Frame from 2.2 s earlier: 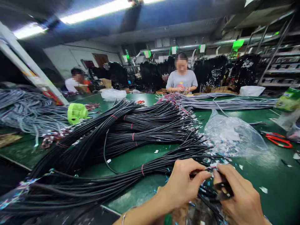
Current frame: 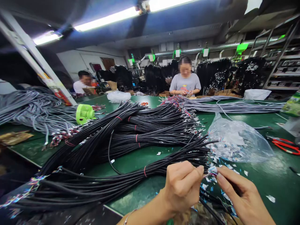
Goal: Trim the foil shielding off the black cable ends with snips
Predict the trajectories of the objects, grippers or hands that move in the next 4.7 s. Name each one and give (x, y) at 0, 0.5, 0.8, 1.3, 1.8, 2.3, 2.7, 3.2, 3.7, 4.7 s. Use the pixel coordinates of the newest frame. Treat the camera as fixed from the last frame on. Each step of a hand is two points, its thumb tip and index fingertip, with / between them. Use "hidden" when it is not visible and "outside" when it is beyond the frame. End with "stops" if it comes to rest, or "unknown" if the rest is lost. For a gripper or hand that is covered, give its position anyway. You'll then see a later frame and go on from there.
black thread snips: (235, 189) (234, 190) (237, 186) (240, 188) (241, 189) (239, 190) (236, 192) (235, 191) (237, 194) (232, 182)
black cable with stripped end: (204, 173) (205, 171) (205, 170) (207, 173) (205, 180) (203, 172) (204, 173) (203, 173) (204, 172) (208, 175)
left hand: (201, 172)/(206, 174) (207, 164)/(200, 186) (206, 168)/(206, 184) (209, 174)/(210, 183) (211, 183)/(212, 186) (202, 172)/(202, 178) (200, 173)/(204, 180) (198, 173)/(205, 178) (201, 166)/(201, 186) (209, 173)/(210, 185)
right hand: (215, 178)/(208, 172) (219, 182)/(213, 175) (219, 176)/(218, 173) (218, 178)/(219, 177) (220, 181)/(221, 186) (221, 179)/(216, 170) (218, 180)/(212, 174) (215, 180)/(209, 174) (219, 182)/(213, 175) (216, 177)/(216, 182)

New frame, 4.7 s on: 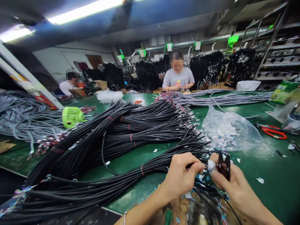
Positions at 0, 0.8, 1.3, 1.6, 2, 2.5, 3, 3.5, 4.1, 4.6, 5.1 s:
black thread snips: (224, 169) (230, 168) (237, 173) (232, 175) (227, 177) (236, 170) (241, 204) (243, 171) (239, 200) (237, 181) (238, 179)
left hand: (202, 164)/(203, 174) (207, 170)/(206, 172) (202, 165)/(204, 170) (203, 167)/(206, 167) (201, 161)/(203, 177) (201, 162)/(202, 177) (201, 162)/(203, 169) (204, 168)/(206, 172) (202, 166)/(203, 171) (201, 167)/(202, 171) (199, 168)/(204, 174)
right hand: (208, 167)/(209, 171) (210, 167)/(214, 172) (216, 164)/(216, 168) (221, 170)/(216, 168) (219, 171)/(214, 171) (213, 165)/(213, 157) (221, 180)/(219, 175) (217, 164)/(217, 156) (219, 178)/(214, 172) (214, 168)/(219, 159) (215, 169)/(217, 159)

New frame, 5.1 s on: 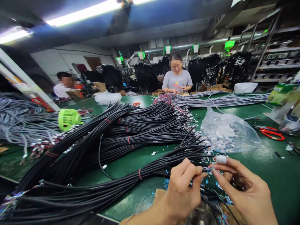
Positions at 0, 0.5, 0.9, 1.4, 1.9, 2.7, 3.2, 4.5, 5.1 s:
black thread snips: (238, 182) (227, 166) (241, 179) (240, 178) (239, 182) (248, 165) (227, 162) (237, 169) (233, 172)
black cable with stripped end: hidden hidden hidden hidden hidden hidden (203, 157) (206, 166) (201, 172)
left hand: (199, 172)/(204, 178) (205, 171)/(207, 177) (203, 169)/(203, 173) (205, 172)/(204, 175) (213, 176)/(215, 173) (202, 173)/(206, 168) (201, 166)/(207, 159) (202, 170)/(210, 157) (204, 173)/(202, 178)
right hand: (215, 173)/(217, 162) (210, 171)/(209, 163) (213, 171)/(215, 158) (211, 169)/(213, 159) (210, 173)/(212, 163) (231, 154)/(223, 147) (219, 157)/(211, 150) (218, 160)/(220, 173) (215, 166)/(217, 179)

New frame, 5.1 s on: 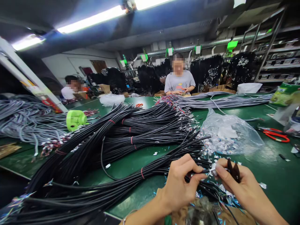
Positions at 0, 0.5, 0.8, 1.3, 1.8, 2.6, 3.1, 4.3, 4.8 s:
black thread snips: (233, 173) (230, 173) (227, 176) (228, 172) (226, 172) (225, 176) (225, 179) (234, 196) (256, 177)
black cable with stripped end: (201, 172) (204, 172) (203, 168) (205, 172) (205, 168) (199, 163) (200, 165) (205, 189) (200, 169)
left hand: (204, 173)/(202, 178) (201, 171)/(207, 176) (201, 166)/(205, 171) (208, 172)/(212, 184) (208, 166)/(207, 176) (206, 166)/(201, 168) (207, 164)/(201, 169) (208, 185)/(207, 192) (202, 169)/(205, 171)
right hand: (215, 166)/(217, 180) (215, 167)/(220, 186) (211, 168)/(221, 187) (211, 163)/(216, 183) (209, 164)/(220, 184) (212, 171)/(206, 163) (213, 173)/(208, 164) (220, 192)/(220, 200) (224, 171)/(234, 190)

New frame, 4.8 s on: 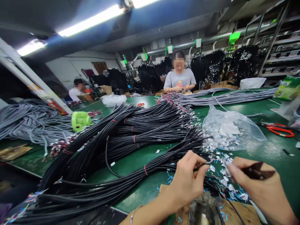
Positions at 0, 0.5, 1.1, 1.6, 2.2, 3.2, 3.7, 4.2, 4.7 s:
black thread snips: (255, 172) (231, 177) (227, 174) (231, 177) (232, 177) (233, 168) (224, 161) (245, 158) (235, 167)
left hand: (203, 166)/(206, 167) (215, 173)/(207, 181) (198, 169)/(204, 175) (194, 165)/(200, 174) (201, 165)/(200, 167) (208, 172)/(206, 172) (202, 165)/(205, 170) (201, 164)/(203, 177) (204, 167)/(204, 174)
right hand: (224, 167)/(234, 185) (213, 170)/(213, 175) (205, 175)/(217, 185) (211, 170)/(204, 165) (213, 170)/(209, 165) (212, 166)/(220, 173) (211, 160)/(211, 166) (222, 154)/(226, 157) (213, 163)/(215, 164)

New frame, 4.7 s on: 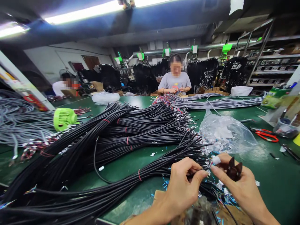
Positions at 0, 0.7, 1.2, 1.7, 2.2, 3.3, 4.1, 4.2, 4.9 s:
black thread snips: (233, 171) (228, 173) (232, 170) (228, 165) (239, 164) (233, 187) (231, 182) stops
left hand: (203, 171)/(203, 177) (204, 172)/(206, 175) (204, 173)/(203, 180) (207, 175)/(202, 180) (201, 166)/(203, 185) (198, 171)/(201, 179) (196, 170)/(199, 178) (196, 170)/(199, 178) (198, 167)/(201, 180)
right hand: (212, 167)/(214, 167) (212, 172)/(213, 177) (211, 168)/(214, 172) (211, 165)/(214, 169) (227, 158)/(227, 157) (214, 175)/(213, 181) (212, 173)/(203, 165) (212, 173)/(204, 165) (214, 175)/(207, 168)

